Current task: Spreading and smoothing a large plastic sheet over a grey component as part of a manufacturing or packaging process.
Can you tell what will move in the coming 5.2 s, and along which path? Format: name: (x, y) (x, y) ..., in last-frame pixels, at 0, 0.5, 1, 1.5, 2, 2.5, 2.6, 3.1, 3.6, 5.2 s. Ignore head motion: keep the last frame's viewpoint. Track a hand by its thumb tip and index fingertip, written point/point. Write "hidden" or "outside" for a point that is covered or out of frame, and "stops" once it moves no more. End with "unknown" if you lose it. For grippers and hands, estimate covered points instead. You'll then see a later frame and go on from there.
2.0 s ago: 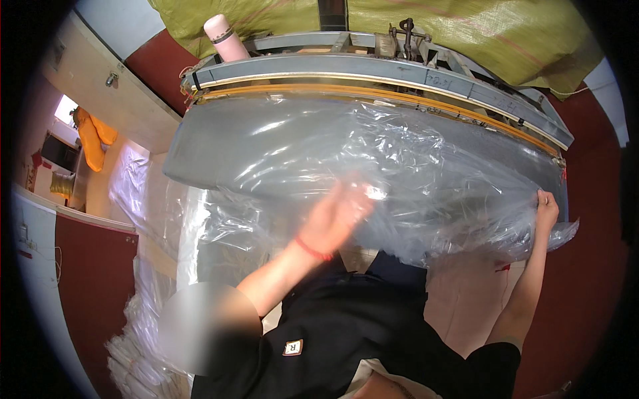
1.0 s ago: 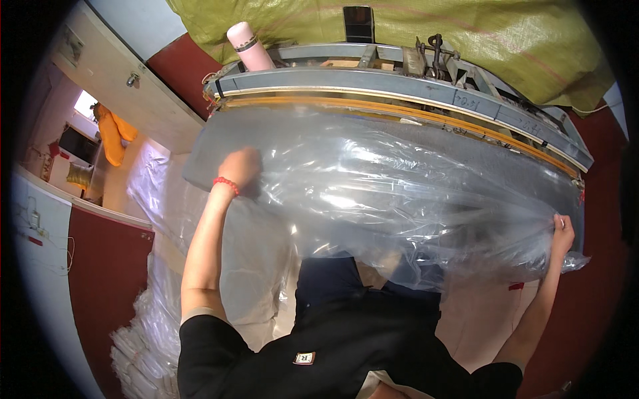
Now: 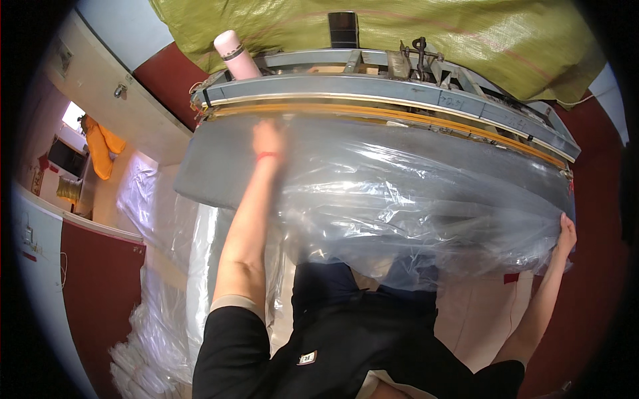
large clear plastic sheet: (394, 204) (395, 188) (395, 194) (380, 207) (362, 246) (341, 228) (301, 216) (329, 199) (283, 207) (210, 220)
left hand: (284, 127)/(277, 127) (246, 108)/(248, 115) (232, 117)/(235, 117) (286, 137)/(290, 135) (332, 195)/(331, 184) (183, 218)/(183, 213) (131, 177)/(125, 175) (211, 152)/(200, 138) (158, 181)/(160, 178) (141, 258)/(141, 249)
right hand: (565, 215)/(563, 217) (538, 151)/(537, 155) (546, 156)/(547, 157) (546, 279)/(546, 285) (369, 162)/(362, 139) (542, 154)/(537, 152) (543, 168)/(539, 167) (567, 211)/(570, 216) (585, 206)/(587, 211) (178, 46)/(162, 48)

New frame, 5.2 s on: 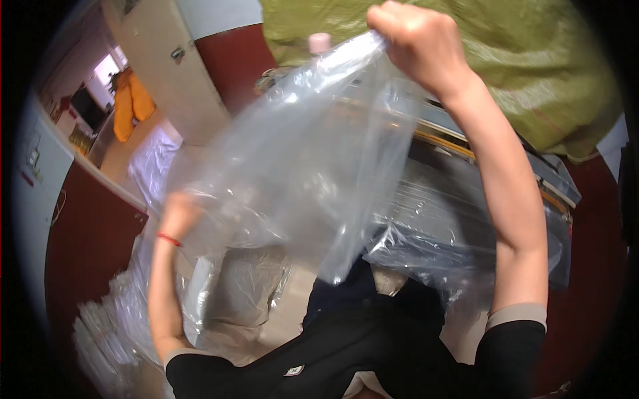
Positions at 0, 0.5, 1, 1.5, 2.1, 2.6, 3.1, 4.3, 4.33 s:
large clear plastic sheet: (315, 175) (316, 198) (439, 228) (478, 230) (484, 243) (456, 228) (396, 217) (438, 213) (435, 210)
left hand: (183, 206)/(186, 197) (245, 316)/(248, 303) (461, 188)/(460, 178) (481, 160)/(480, 161) (412, 187)/(409, 187) (295, 180)/(294, 178) (263, 153)/(254, 141) (314, 114)/(316, 118) (311, 114)/(314, 118)
right hand: (387, 36)/(380, 30) (445, 167)/(434, 156) (489, 206)/(487, 198) (532, 213)/(531, 203) (555, 248)/(556, 253) (557, 243)/(559, 248) (564, 246)/(565, 251) (572, 219)/(571, 219) (568, 213)/(567, 215)

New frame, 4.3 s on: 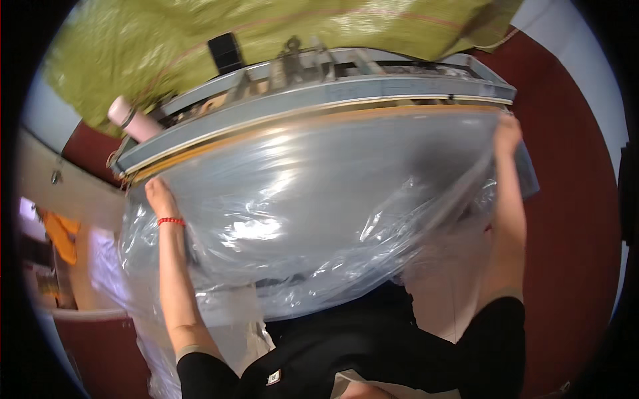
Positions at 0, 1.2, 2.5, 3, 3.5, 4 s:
large clear plastic sheet: (319, 209) (286, 219) (309, 242) (301, 242) (309, 243) (298, 248)
left hand: (158, 177)/(163, 179) (131, 206)/(129, 206) (193, 221)/(197, 217) (166, 219)/(154, 205) (216, 243)/(219, 232) (156, 219)/(147, 205)
right hand: (507, 114)/(505, 115) (365, 100)/(372, 90) (509, 161)/(511, 163) stops

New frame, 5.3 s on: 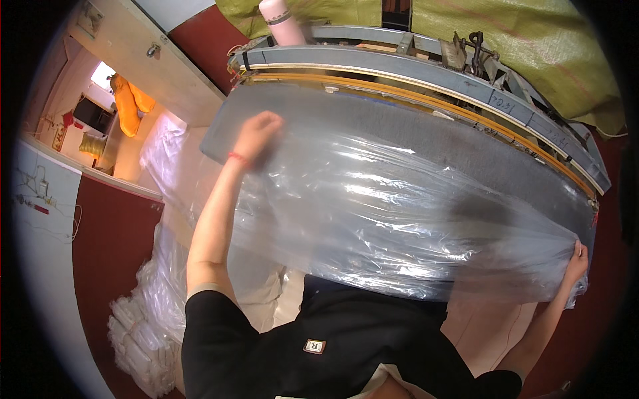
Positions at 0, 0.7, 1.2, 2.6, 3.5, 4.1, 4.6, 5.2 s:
large clear plastic sheet: (389, 214) (398, 211) (427, 200) (447, 220) (404, 192) (425, 197) (412, 216) (393, 271)
left hand: (278, 123)/(280, 127) (294, 112)/(288, 110) (262, 83)/(262, 88) (337, 252)/(342, 238) (280, 126)/(284, 97) (483, 113)/(478, 101) (472, 158)/(470, 152) (220, 237)/(230, 230)
right hand: (580, 242)/(579, 245) (581, 242)/(579, 246) (580, 195)/(579, 195) (573, 283)/(570, 278) (521, 122)/(518, 122) (510, 129)/(507, 136) (506, 135)/(499, 133) unknown

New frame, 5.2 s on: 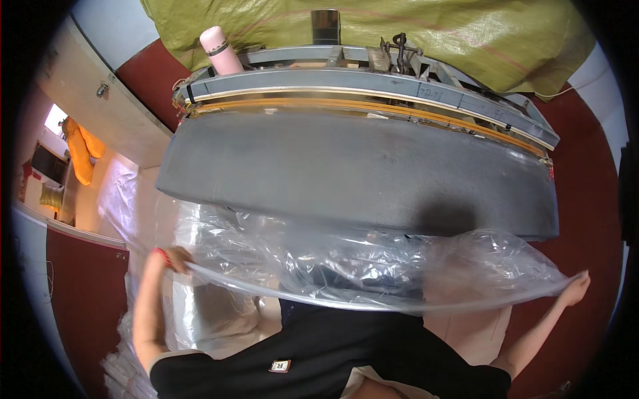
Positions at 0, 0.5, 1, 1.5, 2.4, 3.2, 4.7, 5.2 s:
large clear plastic sheet: (359, 269) (338, 202) (412, 201) (429, 211) (459, 235) (339, 200) (369, 214) (396, 188)
left hand: (186, 274)/(195, 266) (187, 145)/(174, 128) (192, 134)/(180, 137) (486, 322)/(498, 315) (438, 359)/(457, 357) (123, 107)/(116, 95) (285, 126)/(280, 122) (217, 104)/(221, 109)
right hand: (586, 272)/(587, 271) (550, 194)/(548, 200) (548, 190)/(548, 195) (549, 189)/(542, 194) (547, 191)/(544, 190) (555, 197)/(553, 196) (570, 246)/(567, 242) (532, 151)/(529, 155)

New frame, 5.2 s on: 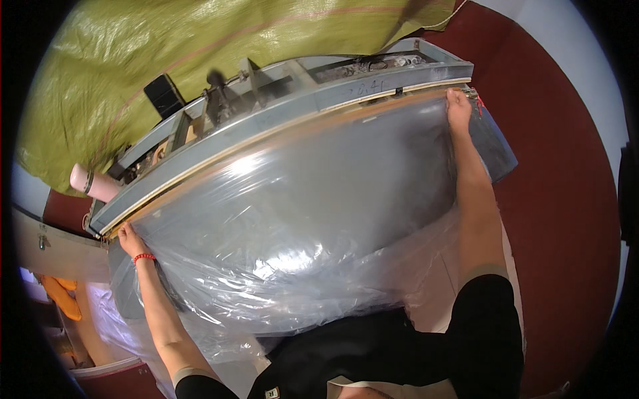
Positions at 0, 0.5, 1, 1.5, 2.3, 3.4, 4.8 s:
large clear plastic sheet: (305, 224) (298, 225) (281, 253) (235, 319) (274, 313) (346, 224) (245, 312)
left hand: (125, 221)/(130, 223) (121, 229)/(125, 227) (129, 258)/(130, 257) (138, 320)/(132, 315) (95, 314)/(95, 306) (451, 268)/(457, 247) (74, 336)/(72, 335)
right hand: (448, 91)/(448, 96) (463, 88)/(460, 90) (494, 113)/(494, 111) (175, 263)/(161, 244) (540, 159)/(539, 162) (499, 134)/(502, 138) (502, 132)/(505, 133)

